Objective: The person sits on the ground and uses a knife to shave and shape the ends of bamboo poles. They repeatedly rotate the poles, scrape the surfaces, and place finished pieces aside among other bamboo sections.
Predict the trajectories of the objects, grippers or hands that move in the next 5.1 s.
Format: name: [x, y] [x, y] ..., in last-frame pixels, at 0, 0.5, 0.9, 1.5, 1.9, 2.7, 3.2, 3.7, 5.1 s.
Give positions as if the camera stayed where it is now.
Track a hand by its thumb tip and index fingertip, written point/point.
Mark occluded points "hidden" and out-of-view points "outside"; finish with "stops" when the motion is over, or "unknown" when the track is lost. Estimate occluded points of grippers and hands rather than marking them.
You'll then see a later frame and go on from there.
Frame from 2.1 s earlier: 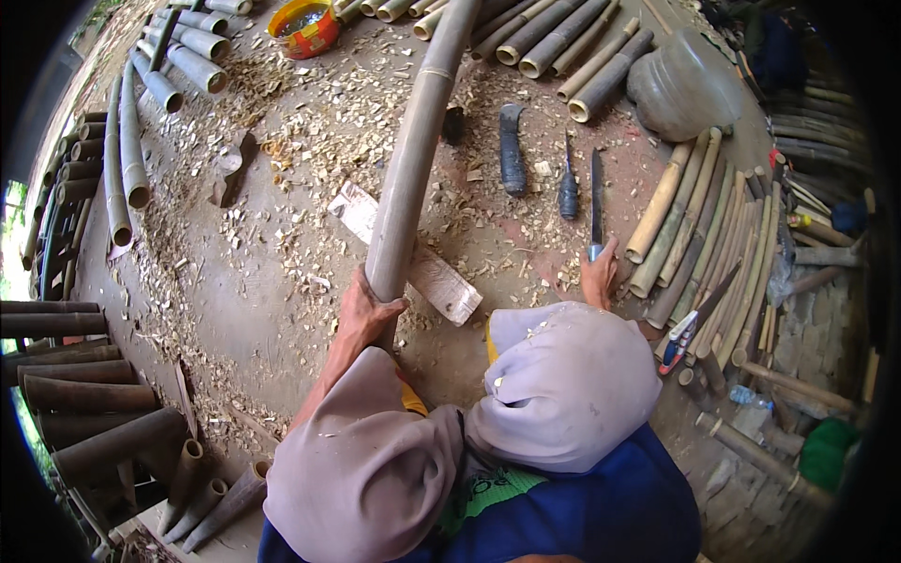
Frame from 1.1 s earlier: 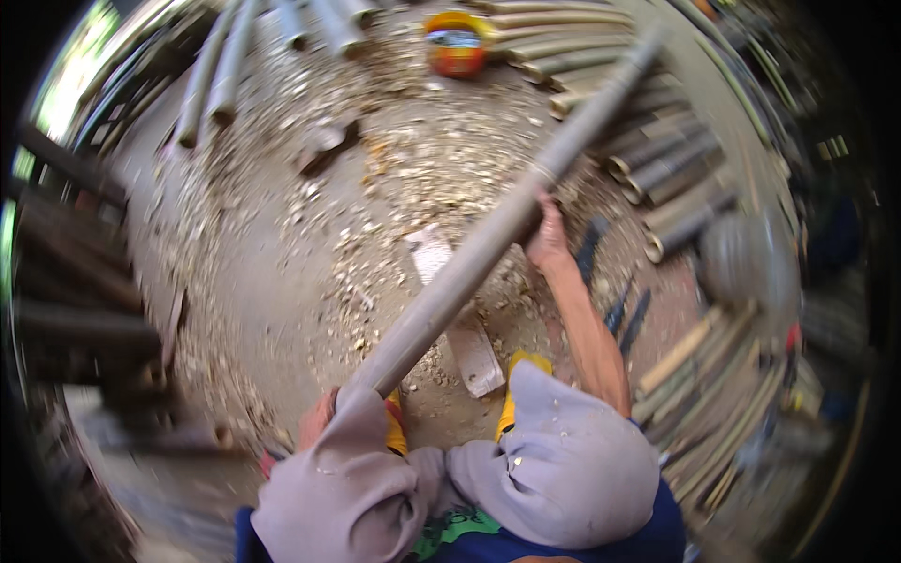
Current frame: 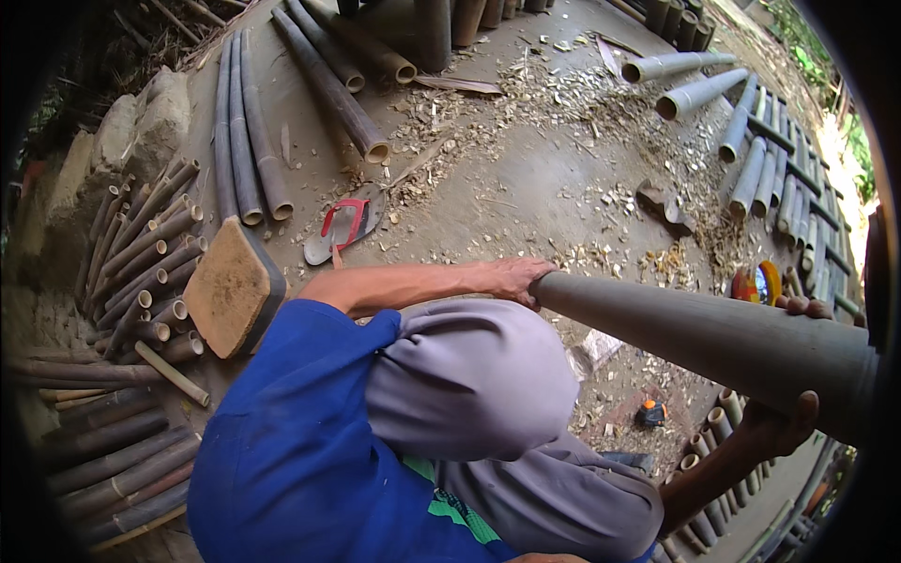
long gray-brown bamboo pole: [711, 342] [702, 227] [589, 96] [448, 161] [470, 196] [520, 252] [522, 241] [529, 251] hidden
long knife with blue-gray handle: [593, 512] [593, 512] [593, 512] [593, 512] [593, 512] [593, 512] [594, 518] [587, 526] [674, 372]
left hand: [534, 315]/[560, 274] [592, 173]/[662, 79] [547, 68]/[547, 2] [448, 146]/[470, 156] [480, 186]/[486, 192] [503, 258]/[539, 246] [508, 253]/[545, 239] [511, 265]/[547, 252] unknown
right hand: [810, 399]/[837, 303] [640, 285]/[661, 234] [522, 323]/[560, 287] [571, 405]/[601, 385] [577, 424]/[613, 404] [508, 372]/[557, 385] [531, 510]/[550, 524] [527, 525]/[543, 538] [550, 384]/[586, 385]

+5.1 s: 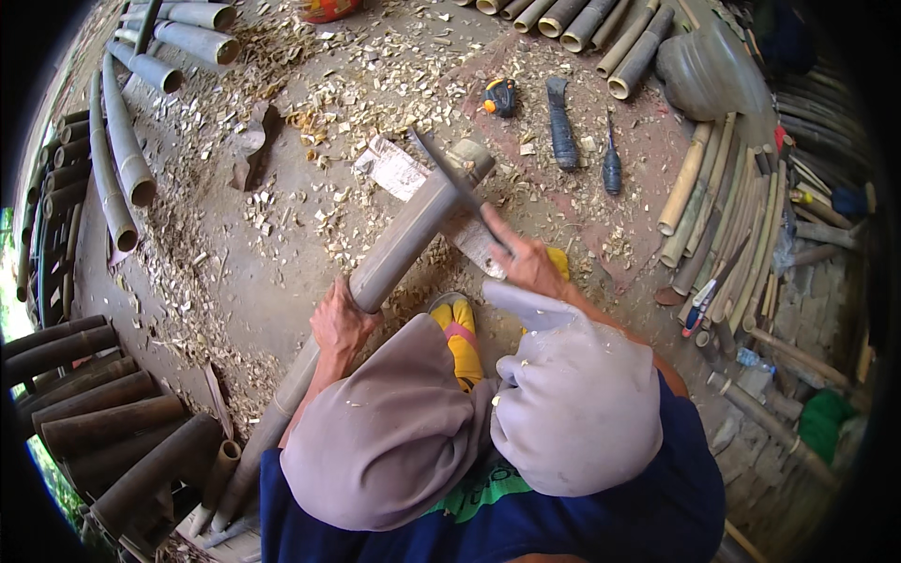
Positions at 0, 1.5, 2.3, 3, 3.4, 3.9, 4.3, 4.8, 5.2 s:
long knife with blue-gray handle: [462, 190] [440, 231] [471, 188] [431, 232] [449, 222] [457, 220] [523, 150] [422, 257] [436, 244]
right hand: [486, 260]/[480, 220] [499, 261]/[484, 228] [508, 245]/[502, 210] [504, 250]/[489, 221] [501, 275]/[482, 239] [510, 258]/[498, 219] [534, 203]/[530, 166] [499, 270]/[475, 237] [525, 196]/[523, 161]

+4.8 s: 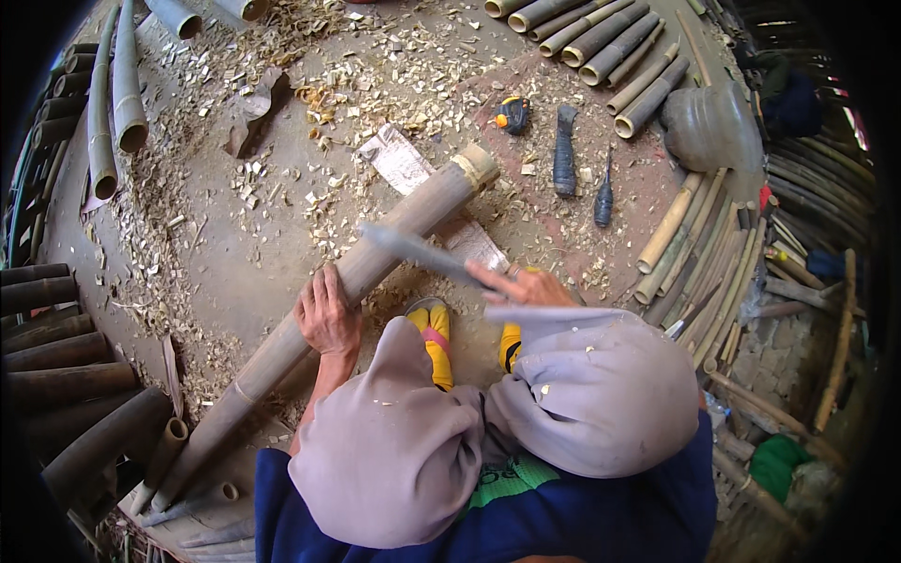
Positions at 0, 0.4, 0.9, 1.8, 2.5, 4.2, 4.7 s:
long gray-brown bamboo pole: [338, 289] [343, 287] [352, 284] [316, 314] [347, 333] [351, 328] [349, 326]
long knife with blue-gray handle: [429, 256] [444, 246] [591, 169] [505, 157] [448, 196] [448, 170] [454, 206]
left hand: [342, 295]/[326, 264] [345, 293]/[333, 262] [354, 287]/[345, 256] [331, 330]/[315, 281] [427, 299]/[404, 250] [372, 330]/[352, 296] [371, 332]/[350, 297]
right hand: [497, 285]/[482, 247] [539, 217]/[544, 183] [585, 210]/[590, 179] [558, 216]/[560, 187] [525, 206]/[509, 180] [534, 209]/[519, 178] [528, 206]/[511, 184]

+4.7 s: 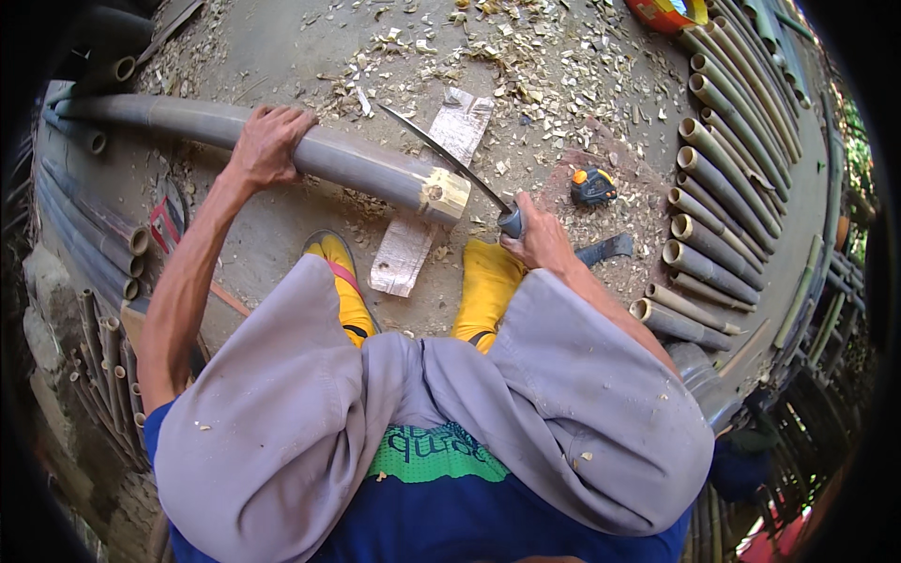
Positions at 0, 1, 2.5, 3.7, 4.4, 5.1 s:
long gray-brown bamboo pole: [282, 141] [280, 147] [275, 146] [285, 133] [256, 119] [289, 142]
long knife with blue-gray handle: [458, 166] [502, 133] [454, 134] [532, 132] [480, 161] [516, 216]
left hand: [289, 165]/[309, 123] [291, 164]/[306, 121] [301, 175]/[326, 129] [317, 158]/[335, 119] [333, 173]/[355, 125] [320, 169]/[345, 125]

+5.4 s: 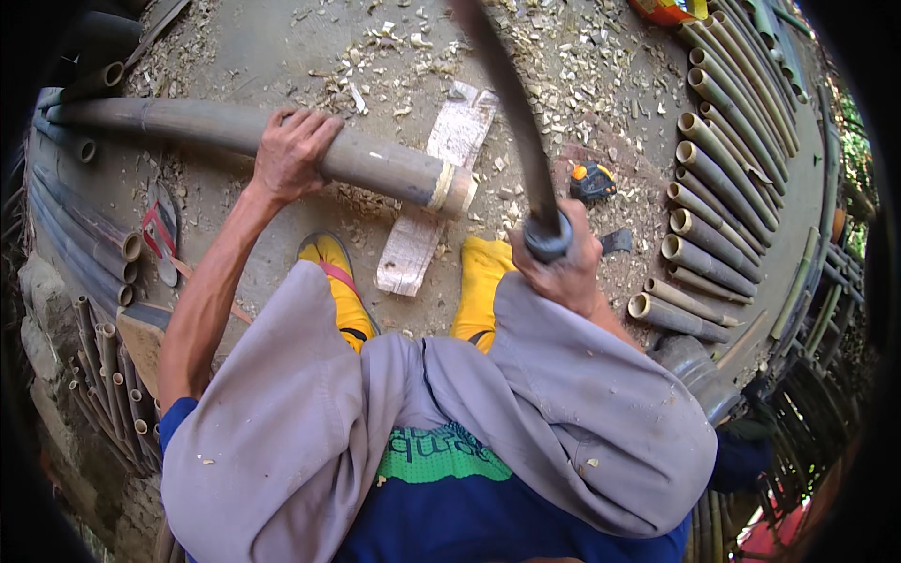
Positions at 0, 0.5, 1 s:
long knife with blue-gray handle: [521, 127] [517, 210] [458, 162]

